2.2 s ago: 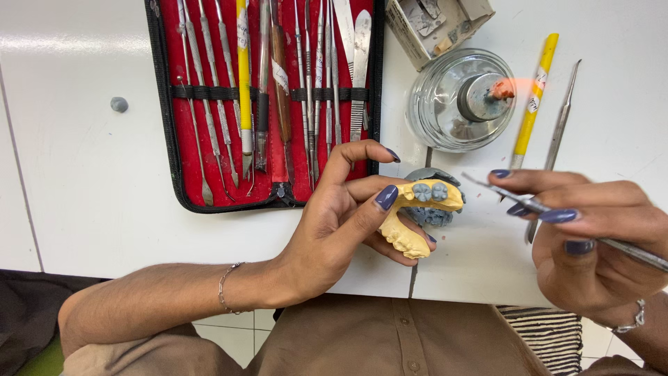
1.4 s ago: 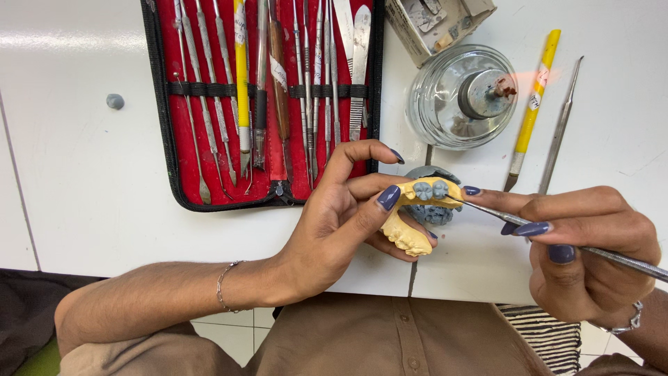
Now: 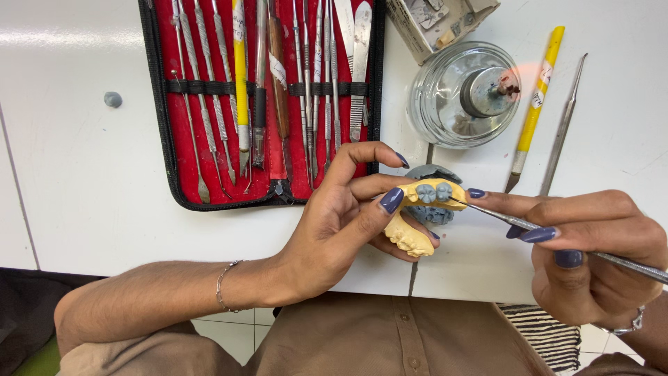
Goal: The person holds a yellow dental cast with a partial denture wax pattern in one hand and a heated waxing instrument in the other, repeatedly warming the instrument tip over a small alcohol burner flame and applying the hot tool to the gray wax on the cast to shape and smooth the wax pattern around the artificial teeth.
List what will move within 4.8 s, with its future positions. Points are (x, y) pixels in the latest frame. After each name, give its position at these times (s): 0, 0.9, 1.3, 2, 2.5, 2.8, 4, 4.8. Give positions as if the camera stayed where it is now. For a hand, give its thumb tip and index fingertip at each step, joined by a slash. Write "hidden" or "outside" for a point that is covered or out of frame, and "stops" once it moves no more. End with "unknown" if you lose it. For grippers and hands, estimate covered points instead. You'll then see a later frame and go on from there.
metal waxing instrument with curved tip: (572, 243) (607, 160) (601, 156) (597, 183) (582, 161) (602, 186) (575, 253) (574, 251)
left hand: (385, 202)/(392, 158) (383, 192)/(401, 172) (380, 182)/(404, 173) (368, 181)/(399, 167) (380, 189)/(399, 183) (374, 188)/(425, 191) (384, 196)/(381, 180) (388, 197)/(383, 181)
right hand: (557, 245)/(547, 210) (633, 208)/(600, 167) (631, 204)/(592, 166) (640, 176)/(592, 182) (550, 157)/(530, 165) (642, 200)/(598, 184) (606, 254)/(573, 225) (606, 250)/(571, 227)

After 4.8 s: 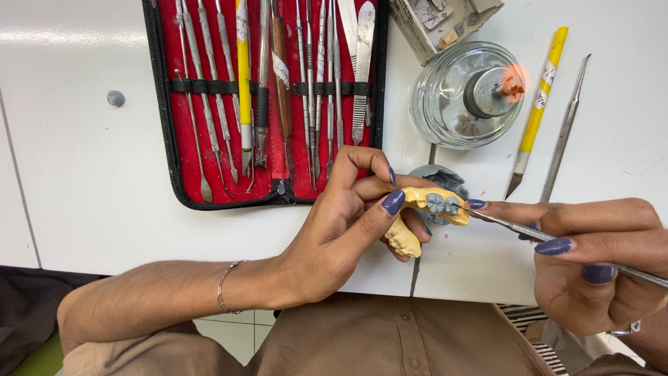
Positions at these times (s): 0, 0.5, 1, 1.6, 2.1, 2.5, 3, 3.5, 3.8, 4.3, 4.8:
yellow dental cast with gray wax teeth: (419, 205) (419, 205) (418, 205) (419, 204) (425, 202) (424, 202) (425, 202) (424, 197) (422, 193) (421, 190) (404, 198)
metal waxing instrument with curved tip: (576, 252) (575, 254) (576, 252) (578, 249) (589, 220) (597, 207) (600, 188) (616, 170) (617, 165) (604, 167) (603, 167)
left hand: (389, 197)/(385, 181) (390, 199)/(392, 179) (390, 202)/(392, 180) (391, 198)/(389, 180) (396, 199)/(393, 177) (396, 197)/(395, 175) (400, 196)/(397, 175) (397, 194)/(395, 174) (391, 188)/(396, 168) (386, 191)/(392, 163) (371, 177)/(390, 171)
right hand: (608, 251)/(573, 228) (607, 252)/(566, 232) (610, 255)/(566, 231) (604, 247)/(572, 222) (622, 243)/(601, 205) (611, 234)/(603, 206) (606, 225)/(600, 201) (612, 217)/(601, 190) (614, 207)/(599, 179) (625, 206)/(604, 175) (637, 209)/(605, 186)

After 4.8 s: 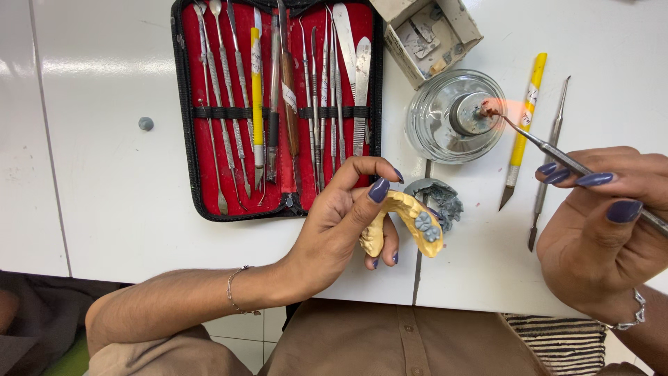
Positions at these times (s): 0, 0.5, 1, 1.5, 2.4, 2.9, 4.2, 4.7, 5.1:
yellow dental cast with gray wax teeth: (405, 210) (395, 216) (385, 220) (391, 224) (403, 223) (414, 237) stops
metal waxing instrument with curved tip: (593, 179) (608, 185) (578, 193) (576, 192) (603, 179) (555, 271) (539, 274) stops
left hand: (373, 190)/(392, 185) (369, 178)/(394, 190) (386, 199)/(393, 198) (399, 210)/(405, 189) (407, 208)/(422, 194) (422, 224)/(436, 214) (431, 227)/(442, 213) stops
right hand: (626, 218)/(597, 197) (647, 218)/(602, 205) (585, 187)/(570, 185) (553, 184)/(545, 185) (594, 209)/(594, 187) (553, 277)/(554, 256) (523, 280)/(520, 255) (528, 285)/(523, 256) (528, 283)/(522, 254)

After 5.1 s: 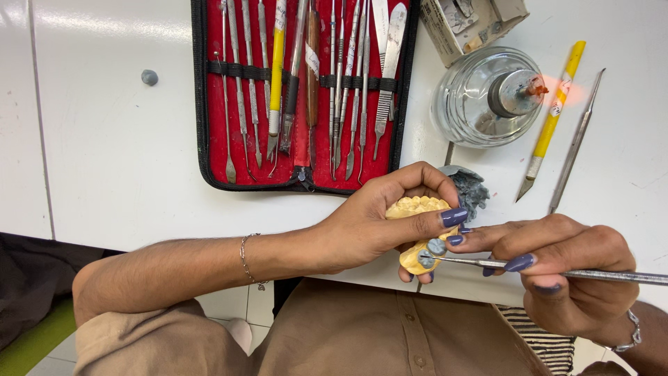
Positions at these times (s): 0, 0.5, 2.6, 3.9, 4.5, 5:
yellow dental cast with gray wax teeth: (426, 230) (426, 230) (426, 230) (427, 225) (427, 214) (429, 216)
metal waxing instrument with curved tip: (549, 270) (549, 271) (549, 272) (626, 149) (590, 165) (602, 181)
left hand: (444, 219)/(453, 205) (444, 221)/(454, 205) (445, 220)/(454, 205) (440, 238)/(446, 204) (397, 153)/(439, 191) (399, 166)/(440, 188)
right hand: (537, 279)/(533, 249) (533, 281)/(527, 252) (534, 282)/(531, 254) (633, 184)/(612, 167) (573, 154)/(560, 177) (610, 175)/(590, 180)

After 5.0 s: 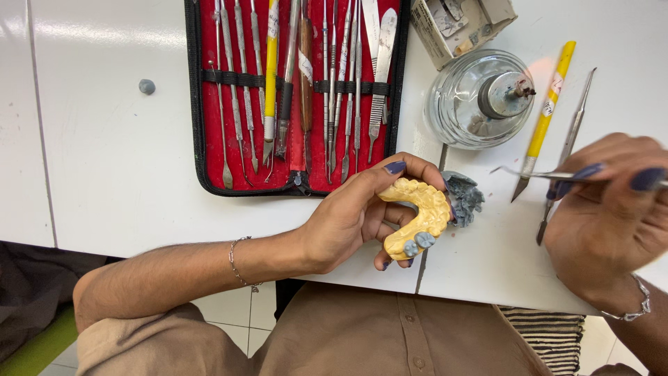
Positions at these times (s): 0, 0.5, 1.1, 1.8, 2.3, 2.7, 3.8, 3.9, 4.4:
yellow dental cast with gray wax teeth: (427, 216) (430, 216) (436, 218) (437, 218) (436, 218) (436, 218) (434, 216) (440, 215) (439, 180)
metal waxing instrument with curved tip: (598, 179) (619, 194) (554, 249) (554, 250) (553, 250) (554, 251) (588, 229) (611, 198) (616, 159)
left hand: (396, 168)/(437, 188) (403, 162)/(440, 187) (408, 169)/(443, 191) (407, 169)/(443, 190) (409, 170)/(443, 190) (409, 170)/(444, 190) (408, 169)/(442, 187) (407, 170)/(451, 180) (408, 191)/(437, 134)
right hand: (606, 173)/(586, 178) (613, 217)/(587, 189) (555, 256)/(528, 233) (545, 255)/(528, 233) (547, 255)/(526, 234) (545, 253)/(525, 237) (631, 251)/(593, 219) (652, 231)/(608, 206) (638, 191)/(607, 176)

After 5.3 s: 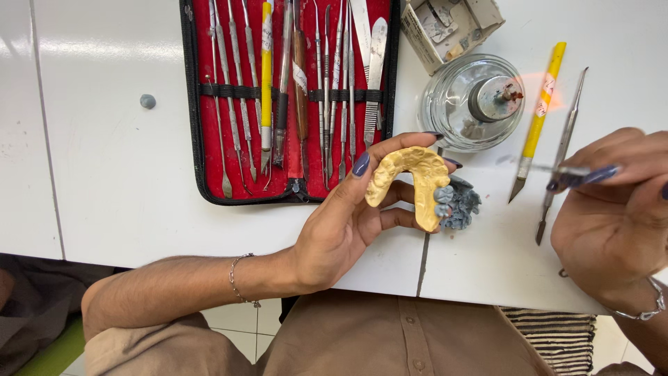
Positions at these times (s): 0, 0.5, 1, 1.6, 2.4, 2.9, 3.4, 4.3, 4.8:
yellow dental cast with gray wax teeth: (421, 175) (420, 180) (427, 185) (433, 192) (438, 206) stops
metal waxing instrument with curved tip: (603, 175) (583, 172) (610, 159) (579, 245) (569, 242) (567, 245) (566, 245) (566, 248) (624, 136)
left hand: (366, 159)/(428, 139) (363, 158)/(426, 139) (378, 162)/(434, 151) (429, 253)/(443, 161) (427, 269)/(451, 173) (426, 268)/(451, 177) (425, 269)/(451, 177) (425, 273)/(448, 180) (420, 267)/(440, 174)
right hand: (640, 174)/(596, 179) (567, 164)/(543, 179) (609, 185)/(600, 160) (650, 266)/(598, 230) (642, 233)/(565, 238) (646, 238)/(563, 241) (643, 236)/(562, 242) (642, 238)/(563, 245) (637, 181)/(596, 158)

